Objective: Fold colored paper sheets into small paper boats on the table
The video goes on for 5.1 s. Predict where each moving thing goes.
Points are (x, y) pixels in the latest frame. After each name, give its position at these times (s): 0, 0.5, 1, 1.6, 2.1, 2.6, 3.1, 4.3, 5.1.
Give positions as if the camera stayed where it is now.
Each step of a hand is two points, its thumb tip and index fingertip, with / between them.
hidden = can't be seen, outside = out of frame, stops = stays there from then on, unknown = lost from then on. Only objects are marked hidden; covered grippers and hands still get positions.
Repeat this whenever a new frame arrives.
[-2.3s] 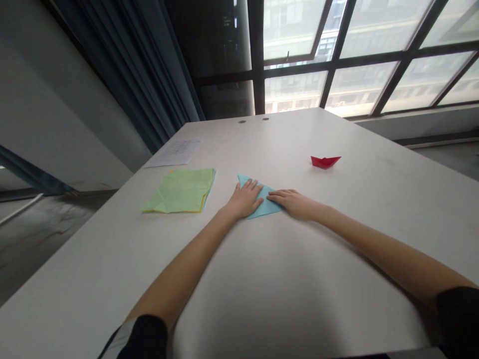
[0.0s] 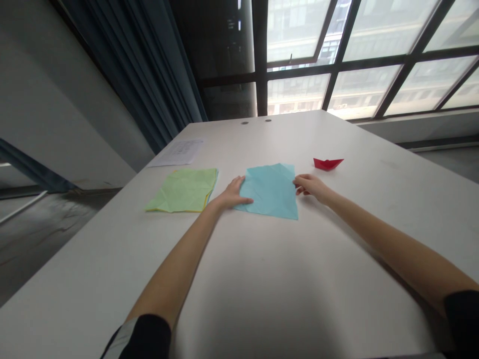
light blue paper sheet: (269, 190) (271, 195) (272, 195) (274, 191) (275, 202) (277, 202) (277, 203) (280, 198) (295, 190)
left hand: (252, 201)/(245, 176) (251, 200)/(249, 178) (248, 194)/(248, 181) (239, 193)/(246, 187) (235, 190)/(242, 190) (250, 193)/(250, 189) (272, 207)/(268, 193) (260, 187)/(249, 175) (271, 197)/(270, 194)
right hand: (293, 182)/(293, 185) (292, 192)/(289, 188) (297, 190)/(295, 178) (302, 190)/(304, 188) (310, 187)/(301, 189) (301, 188)/(292, 190) (280, 217)/(276, 195) (285, 189)/(287, 192) (294, 175)/(293, 175)

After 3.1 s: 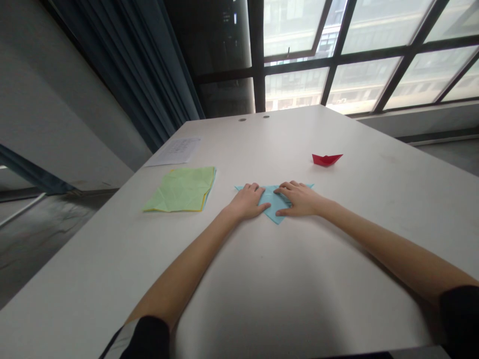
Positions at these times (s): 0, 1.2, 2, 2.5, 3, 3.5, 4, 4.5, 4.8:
light blue paper sheet: (275, 200) (278, 196) (293, 188) (292, 187) (292, 188) (285, 197) (279, 197) (270, 191) (277, 191)
left hand: (269, 205)/(266, 191) (257, 184)/(245, 173) (268, 194)/(267, 191) (266, 190)/(265, 194) (265, 190)/(265, 194) (257, 195)/(258, 197) (254, 194)/(254, 197) (246, 191)/(246, 193) (262, 188)/(255, 193)
right hand: (277, 215)/(273, 193) (283, 187)/(285, 190) (292, 172)/(291, 172) (292, 172)/(291, 173) (291, 172)/(291, 175) (283, 187)/(279, 180) (287, 225)/(269, 196) (291, 227)/(272, 193) (274, 206)/(269, 181)

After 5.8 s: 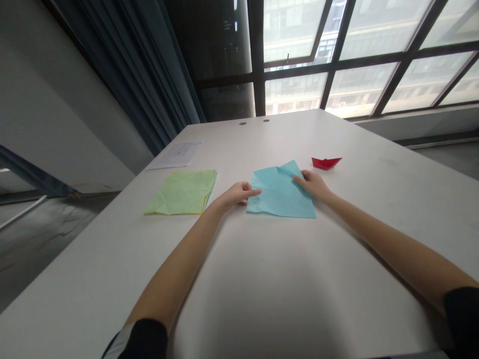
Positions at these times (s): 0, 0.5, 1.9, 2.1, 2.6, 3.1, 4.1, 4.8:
light blue paper sheet: (280, 191) (276, 189) (272, 190) (274, 186) (281, 173) (272, 184) (272, 189) (283, 193)
left hand: (262, 192)/(253, 194) (259, 189)/(259, 183) (256, 180)/(255, 178) (254, 177)/(252, 175) (251, 171)/(253, 172) (251, 177)/(246, 169) (259, 181)/(258, 177) (267, 188)/(265, 188)
right hand: (292, 178)/(294, 178) (295, 172)/(296, 168) (290, 175)/(288, 173) (299, 166)/(295, 163) (286, 178)/(284, 173) (291, 181)/(287, 176) (286, 180)/(285, 177) (285, 183)/(284, 175)

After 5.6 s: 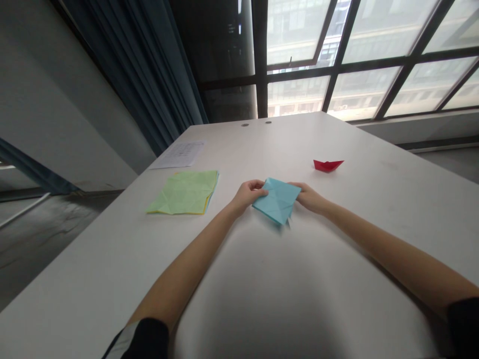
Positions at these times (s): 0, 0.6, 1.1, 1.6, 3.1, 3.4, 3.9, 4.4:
light blue paper sheet: (278, 200) (278, 208) (278, 211) (278, 215) (277, 201) (274, 191) (280, 197) (274, 197)
left hand: (269, 193)/(268, 188) (277, 189)/(274, 186) (275, 192)/(275, 187) (280, 195)/(277, 194) (268, 187)/(262, 183) (262, 181)/(258, 180) (268, 203)/(273, 203) (274, 205)/(269, 200)
right hand: (283, 195)/(277, 193) (280, 192)/(282, 197) (279, 192)/(285, 199) (279, 197)/(284, 202) (281, 200)/(280, 186) (281, 203)/(279, 186) (288, 191)/(289, 178) (283, 197)/(282, 198)

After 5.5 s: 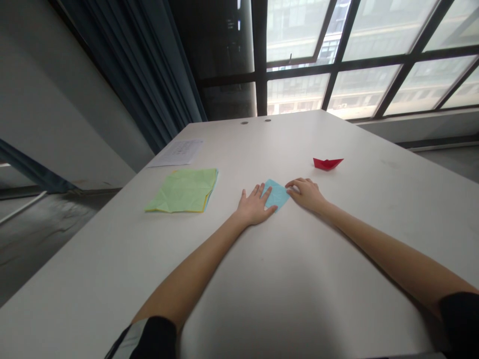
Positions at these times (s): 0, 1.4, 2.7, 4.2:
left hand: (277, 207)/(271, 188) (284, 202)/(277, 182) (265, 198)/(260, 184) (269, 200)/(265, 196)
right hand: (290, 189)/(287, 187) (283, 200)/(278, 197) (285, 194)/(286, 183) (283, 200)/(278, 196)

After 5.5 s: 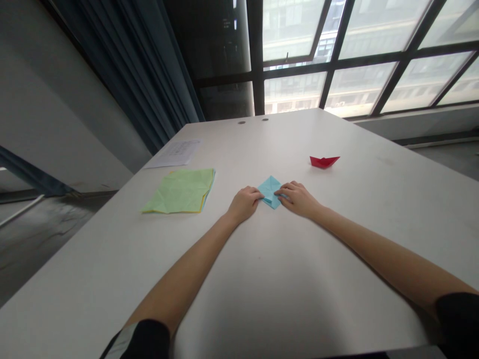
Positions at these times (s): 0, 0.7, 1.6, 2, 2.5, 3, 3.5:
light blue paper sheet: (271, 192) (270, 192) (268, 183) (267, 175) (269, 182) (267, 194) (272, 193)
left hand: (257, 199)/(265, 199) (257, 195)/(257, 192) (263, 191)/(253, 183) (265, 191)/(256, 182) (253, 189)/(253, 181) (258, 196)/(255, 189) (257, 194)/(257, 191)
right hand: (281, 198)/(275, 195) (284, 203)/(274, 208) (277, 198)/(280, 198) (279, 189)/(280, 182) (287, 188)/(281, 187) (279, 200)/(276, 202) (286, 190)/(284, 186)

